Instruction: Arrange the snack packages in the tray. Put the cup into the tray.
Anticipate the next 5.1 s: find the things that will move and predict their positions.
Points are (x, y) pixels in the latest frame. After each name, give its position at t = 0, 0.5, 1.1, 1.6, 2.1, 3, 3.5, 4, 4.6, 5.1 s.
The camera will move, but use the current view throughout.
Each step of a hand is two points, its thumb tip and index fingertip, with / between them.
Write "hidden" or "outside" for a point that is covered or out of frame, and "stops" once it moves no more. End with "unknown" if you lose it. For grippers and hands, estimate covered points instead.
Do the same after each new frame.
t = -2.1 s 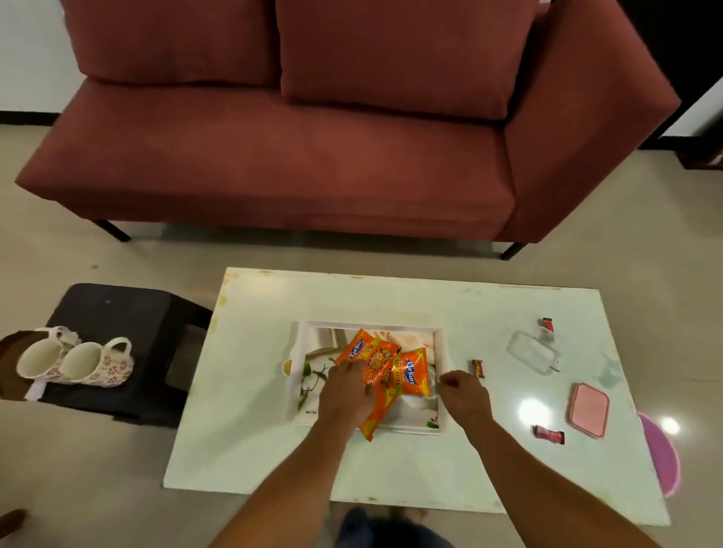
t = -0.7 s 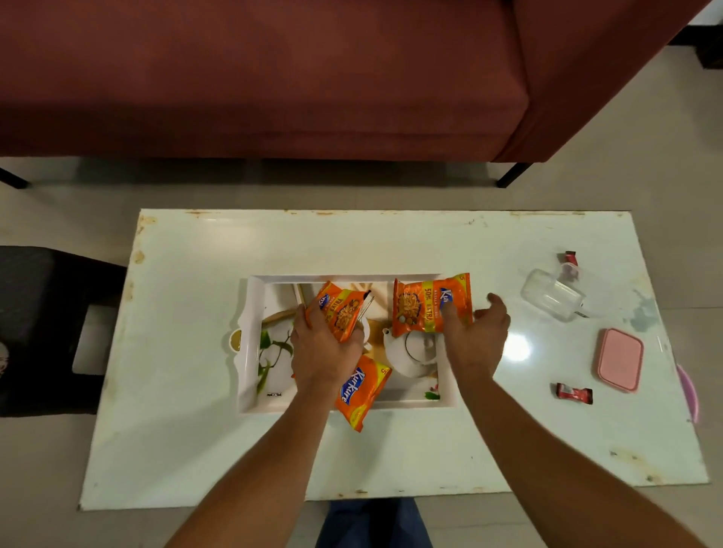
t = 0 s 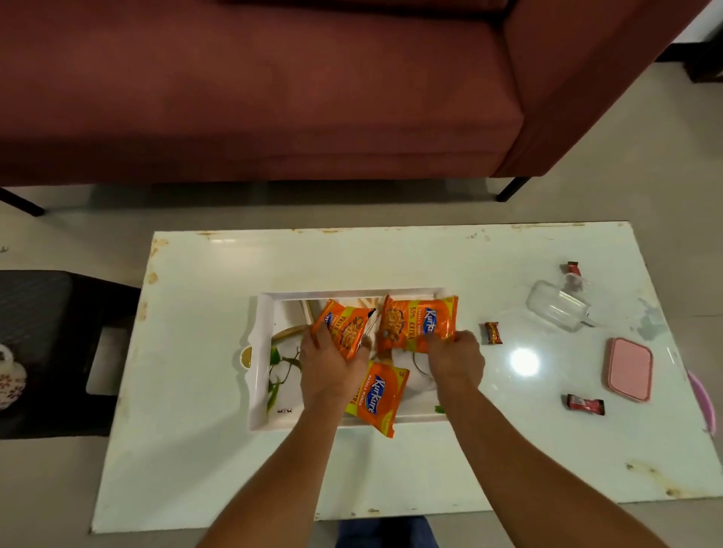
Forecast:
orange Kurkure snack packet: (418, 323) (434, 310) (439, 309) (439, 309) (439, 309) (441, 310) stops
orange Kurkure snack packet: (378, 395) (378, 395) (388, 373) (438, 373) (442, 377) (441, 390) stops
orange Kurkure snack packet: (343, 325) (342, 323) (340, 324) (352, 329) (365, 333) (401, 342) (411, 340) (417, 342) (398, 345) (398, 345)
left hand: (365, 343)/(321, 318) (364, 338)/(322, 316) (361, 338)/(321, 317) (374, 345)/(332, 321) (396, 350)/(341, 327) (446, 355)/(376, 333) (403, 350)/(385, 336) (406, 348)/(386, 329) (198, 240)/(206, 254) unknown
right hand: (429, 333)/(440, 339) (459, 312)/(491, 313) (391, 379)/(403, 374) (453, 370)/(473, 369) (461, 355)/(494, 340) (456, 308)/(473, 317) (433, 339)/(444, 356) (442, 331)/(460, 330) (258, 243)/(258, 247) unknown

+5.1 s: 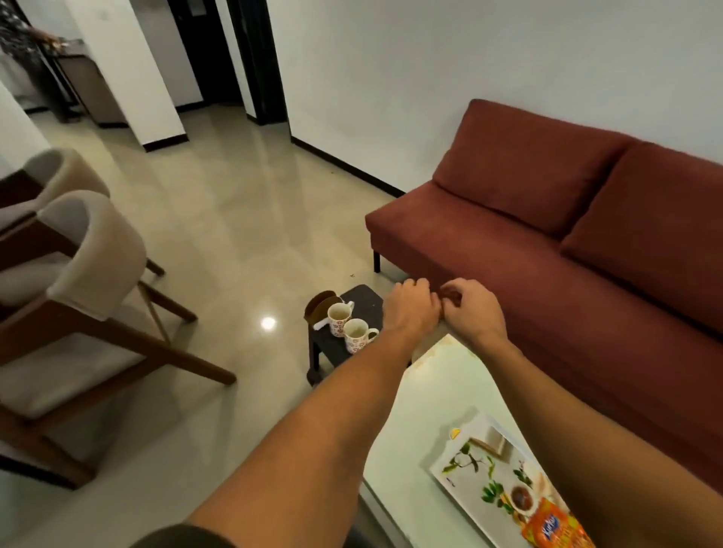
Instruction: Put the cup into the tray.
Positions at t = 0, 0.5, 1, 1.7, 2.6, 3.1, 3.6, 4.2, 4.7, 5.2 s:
white floral mug: (339, 318) (340, 313) (341, 309) (342, 315) (404, 352) (492, 485) (506, 503) (514, 520) (520, 525) (522, 527)
white floral mug: (358, 336) (358, 336) (357, 338) (357, 340) (463, 381) (549, 468) (548, 468) (544, 477) stops
left hand: (435, 290)/(425, 293) (346, 285)/(342, 278) (347, 319)/(339, 299) (343, 324)/(342, 300) (400, 366)/(412, 338) (481, 493)/(511, 468) (493, 515)/(529, 485) (497, 529)/(537, 510) (504, 538)/(547, 508) (508, 540)/(543, 512)
right hand: (442, 298)/(441, 288) (350, 297)/(358, 289) (341, 334)/(361, 315) (340, 337)/(358, 319) (441, 374)/(467, 363) (529, 458)/(565, 452) (534, 464)/(567, 456) (528, 477)/(562, 466) (538, 477)/(586, 468) (546, 498)/(588, 488)

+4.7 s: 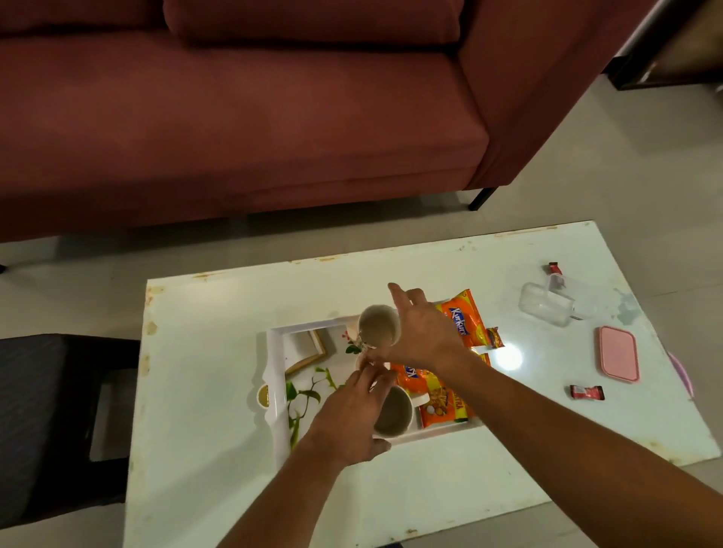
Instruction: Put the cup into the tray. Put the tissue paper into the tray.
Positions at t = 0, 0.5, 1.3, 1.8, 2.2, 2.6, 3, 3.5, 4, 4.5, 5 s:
brown wooden napkin holder: outside outside outside outside outside outside outside (181, 365) (310, 382) (306, 388) (295, 375)
left hand: (391, 443)/(396, 368) (395, 437)/(397, 373) (360, 407)/(347, 355) outside outside outside outside (122, 381)/(139, 375) (288, 393)/(293, 397) (258, 383)/(268, 380) outside
right hand: (367, 351)/(391, 286) (388, 356)/(406, 302) (335, 319)/(349, 273) outside outside outside outside (160, 372)/(172, 383) (315, 390)/(317, 402) (304, 378)/(319, 375) outside

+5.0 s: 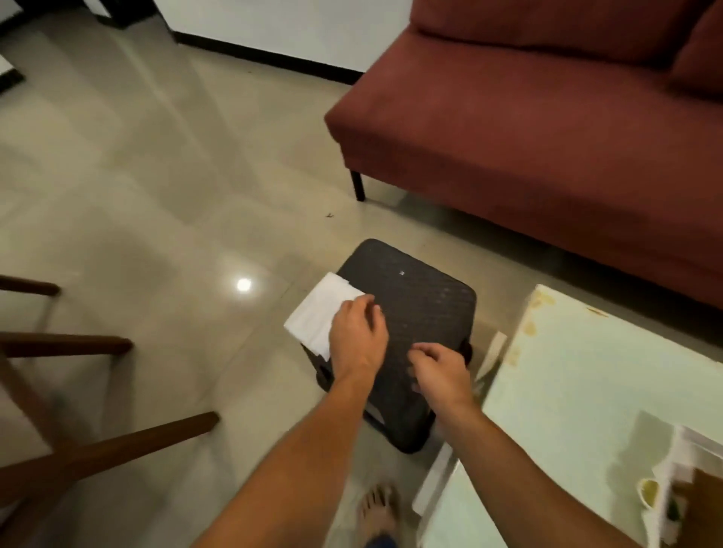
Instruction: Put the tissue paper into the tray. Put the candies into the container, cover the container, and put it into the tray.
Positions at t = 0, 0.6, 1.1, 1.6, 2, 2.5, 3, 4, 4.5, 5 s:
white tissue paper stack: (320, 314) (338, 314) (347, 299) (457, 304) outside outside outside outside outside hidden
left hand: (374, 306)/(372, 298) (319, 297)/(309, 297) (332, 292)/(327, 289) (440, 277)/(445, 272) (708, 400)/(693, 382) outside outside outside outside outside
right hand: (409, 350)/(404, 345) (342, 320)/(348, 321) (336, 300)/(341, 312) (464, 298)/(459, 299) outside outside outside outside outside outside

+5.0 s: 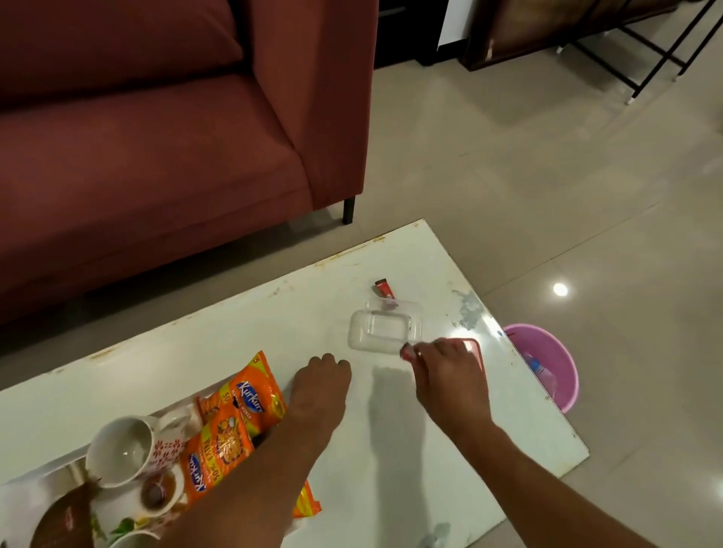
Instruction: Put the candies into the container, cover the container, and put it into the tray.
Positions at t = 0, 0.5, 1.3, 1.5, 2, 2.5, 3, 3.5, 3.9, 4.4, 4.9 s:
red wrapped candy: (409, 351) (396, 325) (396, 325) (396, 325) (396, 325) (396, 325) hidden hidden hidden hidden hidden
red wrapped candy: (384, 290) (384, 290) (391, 293) (392, 319) (392, 319) (392, 319) hidden hidden hidden hidden hidden
clear plastic container: (384, 328) (384, 328) (384, 328) (384, 328) (384, 328) (384, 328) (389, 331) (385, 326) (386, 327) (387, 327) (331, 403)
pink container lid: (473, 353) (473, 353) (473, 353) (473, 353) (459, 363) (376, 281) (387, 299) (389, 312) (386, 313) (387, 316) (331, 395)
left hand: (334, 385)/(340, 369) (388, 309)/(376, 295) (362, 313)/(350, 301) (361, 314)/(350, 302) (365, 315)/(353, 306) (368, 298)/(382, 311) (360, 297)/(350, 292) (361, 296)/(364, 296) (367, 309)/(368, 303) (369, 313)/(366, 307) (316, 360)/(324, 353)
right hand: (416, 360)/(416, 364) (426, 287)/(422, 280) (385, 297)/(391, 287) (402, 297)/(407, 288) (438, 365)/(473, 334) (414, 312)/(416, 295) (377, 299)/(398, 275) (390, 344)/(385, 294) (387, 345)/(377, 295) (384, 335)/(384, 297) (358, 398)/(351, 373)

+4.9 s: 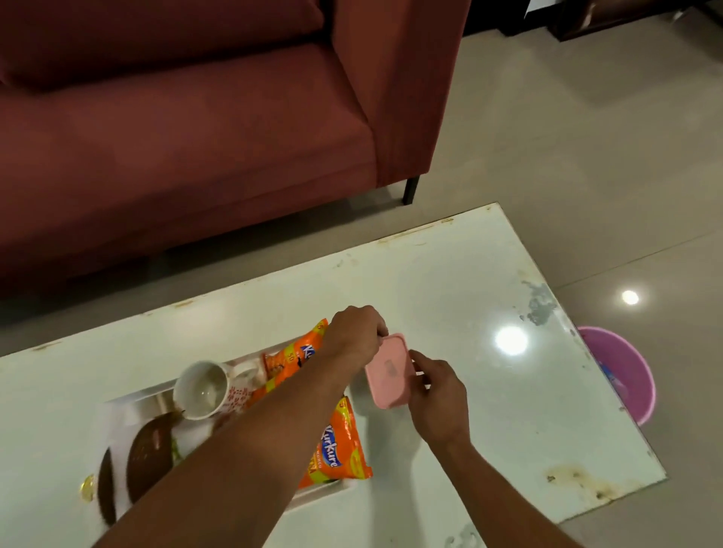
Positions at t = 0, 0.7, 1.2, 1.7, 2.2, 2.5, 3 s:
pink container lid: (389, 371) (389, 380) (389, 380) (389, 380) (381, 371) (378, 381) (317, 401)
white printed serving tray: (209, 441) (209, 441) (219, 450) (218, 452) (225, 448) (224, 448) (184, 477)
left hand: (376, 335)/(383, 329) (43, 333)/(56, 319) (82, 490)/(90, 501) (82, 491)/(91, 494) (84, 490)/(92, 493) (84, 491)/(91, 493) outside/(11, 455)
right hand: (414, 378)/(410, 353) (383, 456)/(379, 444) (347, 418)/(332, 428) (347, 420)/(325, 444) (357, 394)/(395, 372) (363, 407)/(394, 395) (304, 397)/(313, 385)

